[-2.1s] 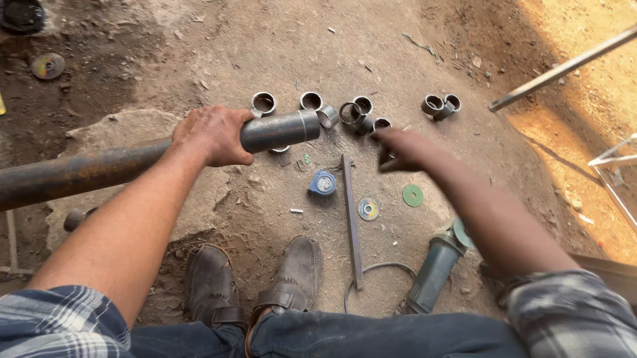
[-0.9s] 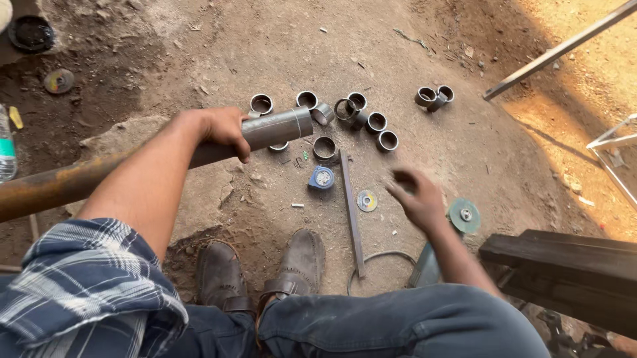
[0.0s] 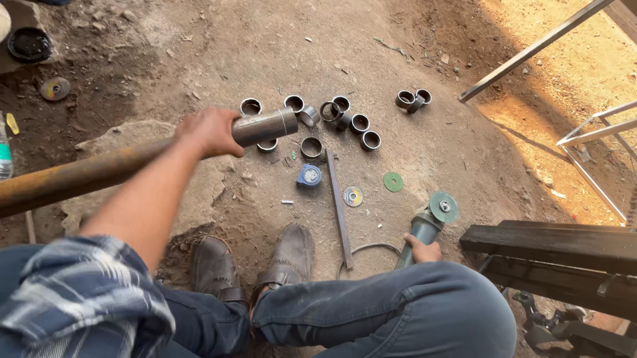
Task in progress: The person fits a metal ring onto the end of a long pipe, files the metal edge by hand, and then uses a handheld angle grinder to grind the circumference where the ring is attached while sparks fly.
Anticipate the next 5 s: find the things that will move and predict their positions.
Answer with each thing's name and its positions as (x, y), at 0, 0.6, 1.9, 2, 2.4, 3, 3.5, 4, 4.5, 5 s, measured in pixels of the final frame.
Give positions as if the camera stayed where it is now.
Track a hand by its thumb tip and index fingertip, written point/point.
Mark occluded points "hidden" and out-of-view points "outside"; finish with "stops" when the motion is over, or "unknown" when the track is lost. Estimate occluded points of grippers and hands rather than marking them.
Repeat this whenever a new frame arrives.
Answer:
long rusty metal pipe: (144, 159) (140, 168) (97, 184) (97, 184) (97, 184) (111, 168) (124, 164) stops
angle grinder: (424, 232) (477, 187) (352, 128) (333, 129) (317, 142) (326, 151) stops
left hand: (238, 157)/(236, 128) (257, 160)/(240, 120) (378, 197)/(354, 162) (364, 194)/(343, 163) (348, 194)/(325, 170) (200, 165)/(187, 120) (187, 145)/(191, 130) stops
right hand: (406, 236)/(432, 248) (474, 182)/(464, 167) (389, 97)/(354, 111) (370, 96)/(339, 113) (306, 136)/(313, 132) (315, 153)/(323, 148) stops

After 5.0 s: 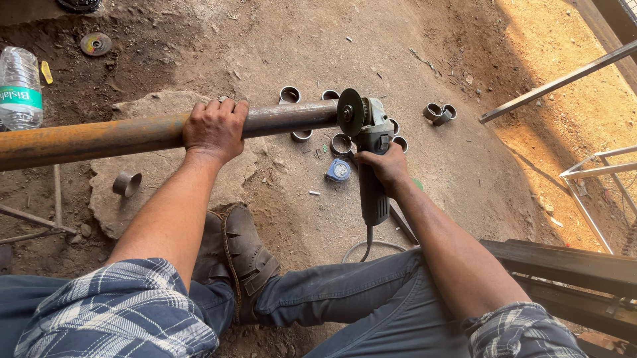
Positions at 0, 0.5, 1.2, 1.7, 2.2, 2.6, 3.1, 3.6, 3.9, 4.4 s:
long rusty metal pipe: (171, 132) (171, 132) (172, 132) (171, 132) (165, 133) (147, 127) (157, 132) stops
left hand: (234, 127)/(237, 109) (234, 126)/(236, 110) (234, 123)/(240, 105) (233, 121)/(238, 108) (227, 123)/(239, 106) (225, 133)/(236, 98) (223, 115)/(233, 102) (220, 124)/(231, 115) (221, 131)/(231, 116) (220, 130)/(230, 116)

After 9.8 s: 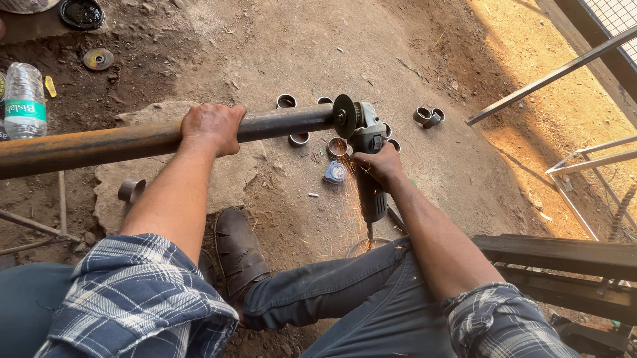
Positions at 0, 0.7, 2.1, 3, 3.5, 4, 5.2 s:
left hand: (228, 139)/(235, 121) (224, 132)/(238, 116) (233, 124)/(235, 114) (231, 132)/(235, 117) (231, 133)/(237, 118) (231, 133)/(236, 117) (236, 129)/(241, 117)

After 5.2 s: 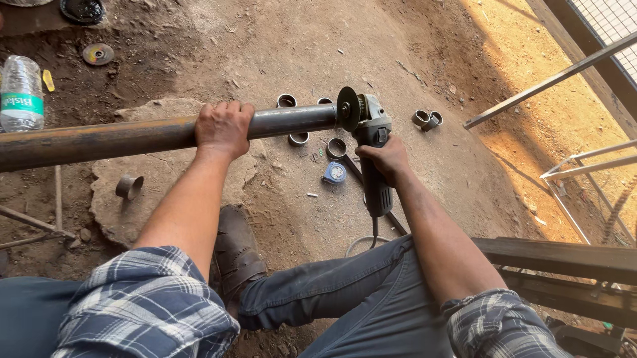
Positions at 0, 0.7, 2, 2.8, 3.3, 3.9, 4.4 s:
right hand: (358, 153)/(372, 146) (355, 154)/(372, 146) (357, 159)/(367, 151) (356, 158)/(366, 152) (357, 162)/(365, 157) (357, 154)/(369, 148) (356, 152)/(369, 147)

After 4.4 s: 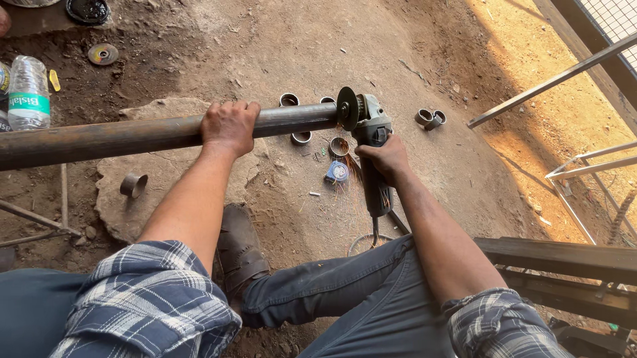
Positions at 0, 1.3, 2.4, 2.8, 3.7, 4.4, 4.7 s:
left hand: (243, 129)/(250, 114) (242, 136)/(249, 120) (245, 143)/(251, 120) (246, 144)/(251, 120) (244, 145)/(252, 123) (236, 134)/(244, 122) (240, 133)/(245, 120)

